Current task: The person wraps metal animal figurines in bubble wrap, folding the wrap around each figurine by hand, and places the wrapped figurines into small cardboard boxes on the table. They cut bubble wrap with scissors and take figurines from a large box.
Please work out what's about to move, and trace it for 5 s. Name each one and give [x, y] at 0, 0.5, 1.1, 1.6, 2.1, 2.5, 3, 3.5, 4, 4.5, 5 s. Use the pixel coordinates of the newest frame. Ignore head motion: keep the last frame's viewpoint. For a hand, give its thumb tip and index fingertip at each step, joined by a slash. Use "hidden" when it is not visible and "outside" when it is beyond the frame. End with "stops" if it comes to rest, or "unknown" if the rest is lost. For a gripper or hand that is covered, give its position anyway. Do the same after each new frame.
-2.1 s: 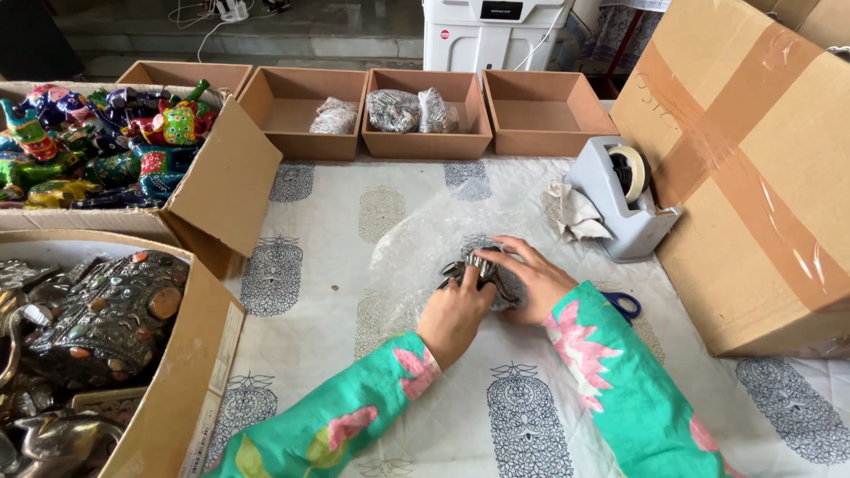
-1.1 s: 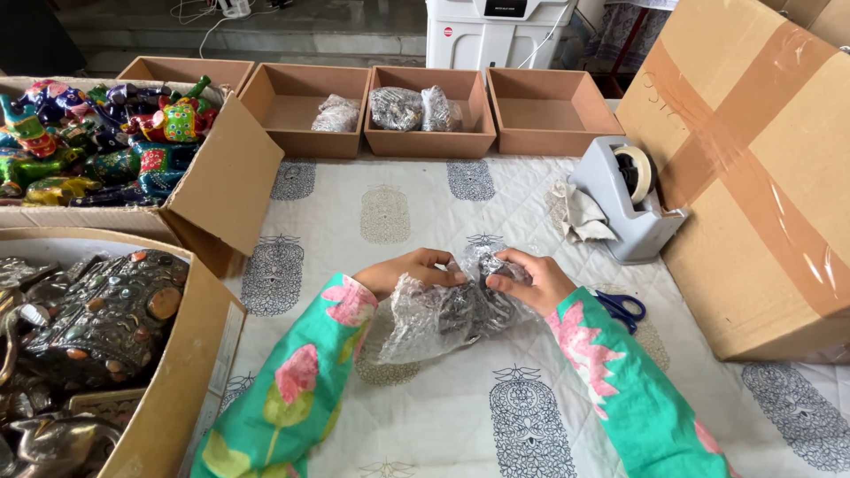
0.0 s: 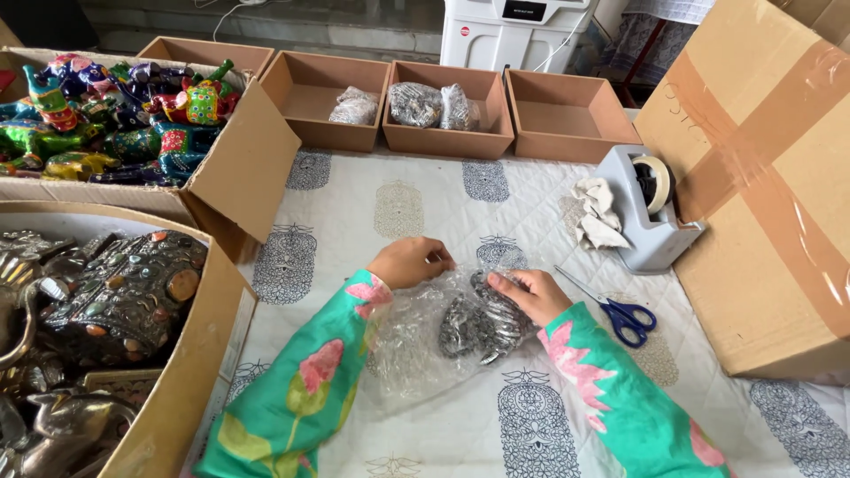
silver metal animal figurine: [481, 319] [479, 318] [470, 290] [470, 291] [465, 289] [476, 294] [468, 291] [451, 287] [450, 287] [443, 274] [451, 265]
clear bubble wrap sheet: [441, 332] [463, 350] [461, 339] [458, 338] [458, 346] [458, 354] [463, 336] [444, 338] [439, 333] [461, 315] [468, 299]
left hand: [450, 271]/[442, 266] [462, 287]/[453, 283] [476, 253]/[466, 252] [488, 255]/[475, 241] [490, 267]/[468, 230] [495, 273]/[475, 229] [485, 266]/[465, 225] [476, 252]/[450, 225] [461, 272]/[444, 229] [448, 260]/[431, 221] [445, 242]/[420, 223]
right hand: [491, 283]/[494, 294] [497, 292]/[494, 271] [479, 307]/[484, 254] [478, 306]/[487, 237] [491, 317]/[497, 236] [509, 283]/[518, 226] [515, 273]/[526, 268] [476, 299]/[469, 277] [450, 384]/[432, 352] [500, 369]/[516, 356] [486, 323]/[486, 298]

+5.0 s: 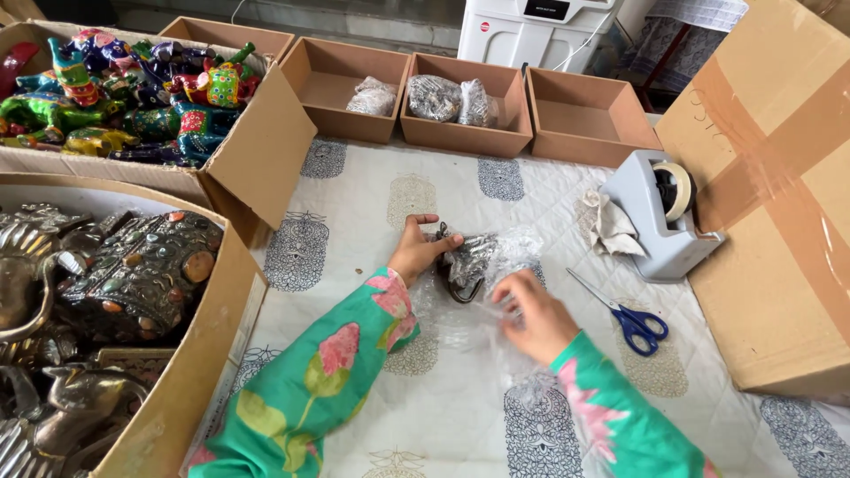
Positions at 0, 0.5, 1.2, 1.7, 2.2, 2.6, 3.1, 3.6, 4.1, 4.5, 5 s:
silver metal animal figurine: [465, 263] [473, 258] [477, 260] [477, 263] [479, 262] [480, 254] [492, 258] [483, 264] [488, 267] [490, 265] [495, 263]
clear bubble wrap sheet: [481, 299] [500, 292] [481, 286] [475, 291] [485, 286] [498, 279] [503, 268] [493, 264] [504, 263] stops
left hand: [461, 240]/[435, 219] [461, 233]/[436, 217] [463, 236]/[438, 217] [457, 247]/[435, 215] [454, 308]/[452, 277] [455, 293]/[462, 291] [486, 263]/[490, 254] [493, 261]/[480, 250] [490, 260]/[476, 245] [485, 246]/[457, 223] [484, 250]/[471, 258]
right hand: [500, 324]/[502, 299] [597, 268]/[591, 240] [478, 301]/[475, 270] [483, 284]/[485, 279] [470, 306]/[474, 285] [491, 304]/[481, 288] [491, 293]/[498, 282] [502, 282]/[514, 278] [491, 309]/[483, 287] [497, 308]/[486, 276] [517, 304]/[497, 280]

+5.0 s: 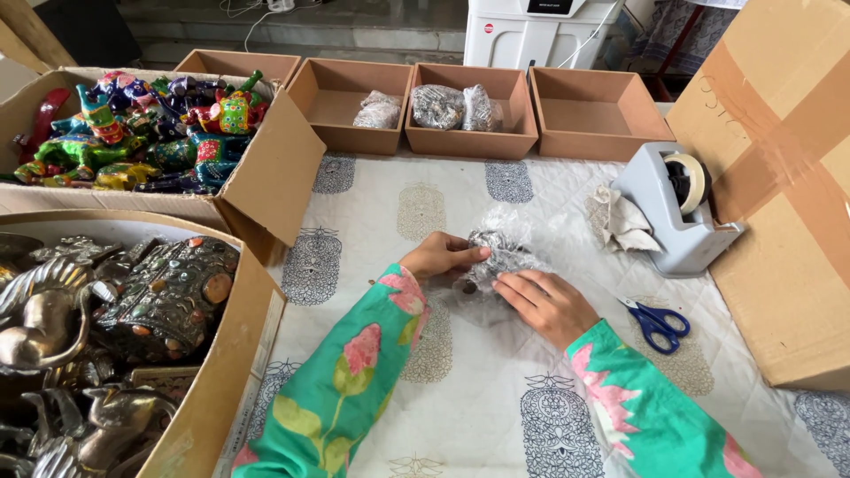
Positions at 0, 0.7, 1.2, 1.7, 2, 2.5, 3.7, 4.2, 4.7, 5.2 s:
silver metal animal figurine: [498, 266] [537, 240] [545, 258] [517, 288] [510, 275] [504, 278] [509, 273] [509, 279] stops
clear bubble wrap sheet: [505, 262] [559, 212] [557, 238] [525, 275] [511, 250] [496, 260] [488, 261] [487, 275] [470, 265] [469, 275]
left hand: [488, 252]/[477, 261] [513, 247]/[509, 230] [519, 259]/[503, 240] [491, 231]/[493, 234] [484, 244]/[487, 221] [473, 243]/[463, 219] [459, 214]/[474, 208] [443, 205]/[438, 155] [423, 216]/[441, 207] [397, 179]/[394, 171]
right hand: [521, 305]/[499, 282] [572, 259]/[575, 230] [543, 261]/[541, 249] [513, 285]/[513, 262] [509, 291]/[511, 268] [506, 293]/[507, 271] [509, 286]/[509, 266] [518, 286]/[515, 267] [519, 285]/[514, 274] [515, 291]/[510, 284]

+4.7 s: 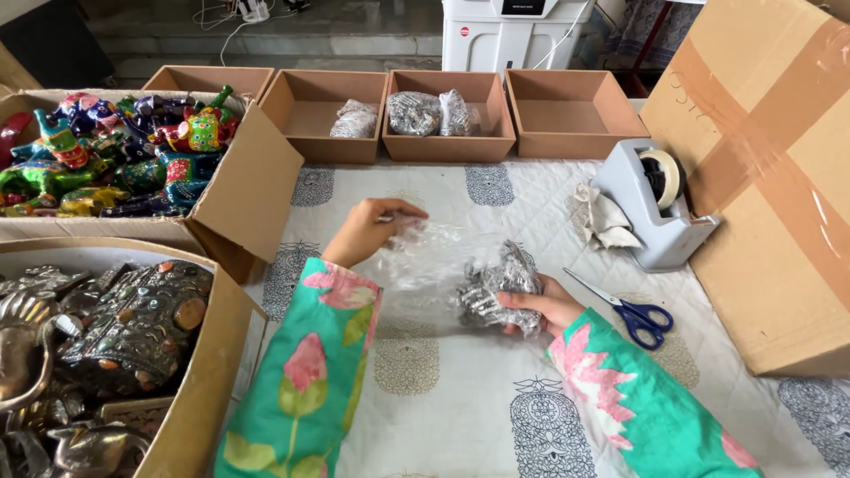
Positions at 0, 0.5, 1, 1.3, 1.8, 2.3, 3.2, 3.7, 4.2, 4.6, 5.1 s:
silver metal animal figurine: [501, 288] [501, 290] [500, 290] [504, 285] [508, 275] [500, 279] [496, 282] [503, 278] [524, 270] [523, 268] [507, 274]
clear bubble wrap sheet: [458, 276] [458, 286] [468, 287] [470, 284] [483, 273] [482, 271] [478, 272] [470, 267] [506, 269] [512, 267] [476, 263]
left hand: [408, 228]/[426, 218] [379, 193]/[375, 185] [428, 238]/[433, 236] [426, 254]/[424, 246] [435, 228]/[433, 267] [439, 212]/[449, 236] [453, 259]/[434, 219] [435, 237]/[417, 208] [494, 265]/[504, 222] [516, 281]/[495, 246] [434, 200]/[412, 195]
right hand: [509, 294]/[504, 282] [506, 301]/[500, 293] [506, 301]/[500, 292] [507, 298]/[500, 288] [517, 286]/[512, 275] [506, 297]/[503, 277] [502, 299]/[499, 281] [507, 293]/[504, 276] [518, 278]/[516, 269] [517, 277]/[516, 265] [506, 285]/[507, 263]

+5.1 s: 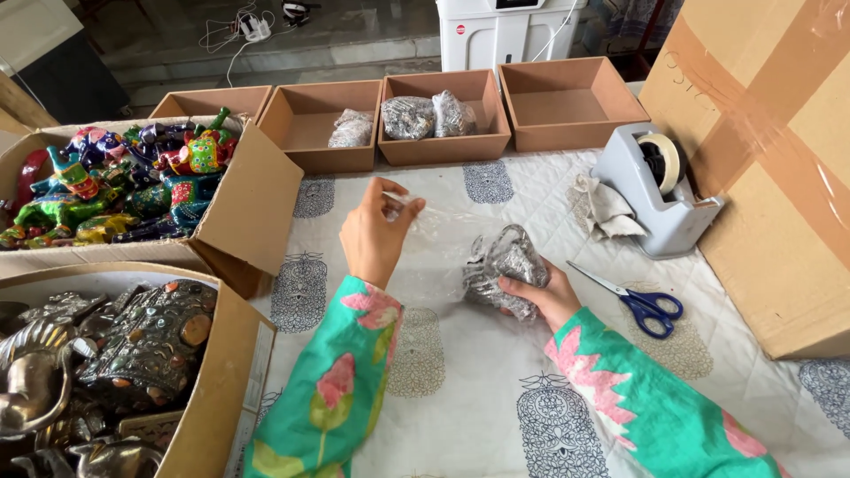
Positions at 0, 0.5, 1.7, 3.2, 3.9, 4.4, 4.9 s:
clear bubble wrap sheet: [471, 262] [468, 270] [454, 270] [458, 268] [462, 271] [498, 276] [480, 288]
left hand: [424, 204]/[403, 201] [423, 208]/[414, 196] [418, 228]/[411, 222] [362, 209]/[362, 202] [445, 255]/[424, 231] [494, 293]/[498, 287] [507, 316]/[503, 302]

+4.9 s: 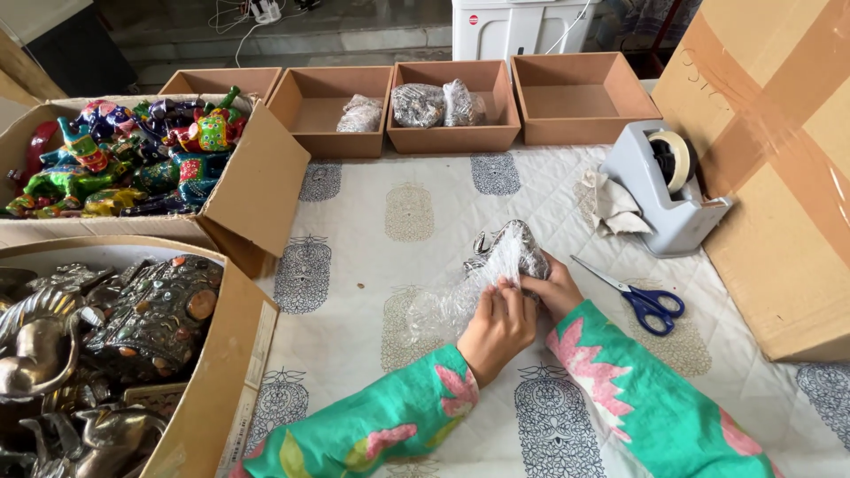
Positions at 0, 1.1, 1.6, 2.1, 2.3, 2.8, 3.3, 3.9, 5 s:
silver metal animal figurine: [511, 258] [528, 241] [519, 256] [524, 247] [536, 238] [516, 251] [519, 253] [519, 255] [533, 252]
clear bubble wrap sheet: [485, 276] [520, 252] [514, 274] [513, 262] [521, 241] [487, 266] [495, 265] [498, 268] [504, 260]
left hand: [511, 305]/[508, 291] [451, 227]/[461, 206] [468, 286]/[497, 264] [470, 269]/[481, 250] [448, 225]/[456, 210] [507, 270]/[503, 266] [506, 278]/[483, 252] [477, 270]/[477, 248] [425, 241]/[405, 260]
right hand: [516, 275]/[512, 250] [544, 248]/[531, 245] [528, 258]/[510, 265] [539, 251]/[521, 249] [551, 245]/[533, 240] [524, 259]/[521, 246] [529, 263]/[512, 250] [517, 294]/[504, 258] [506, 284]/[519, 247]

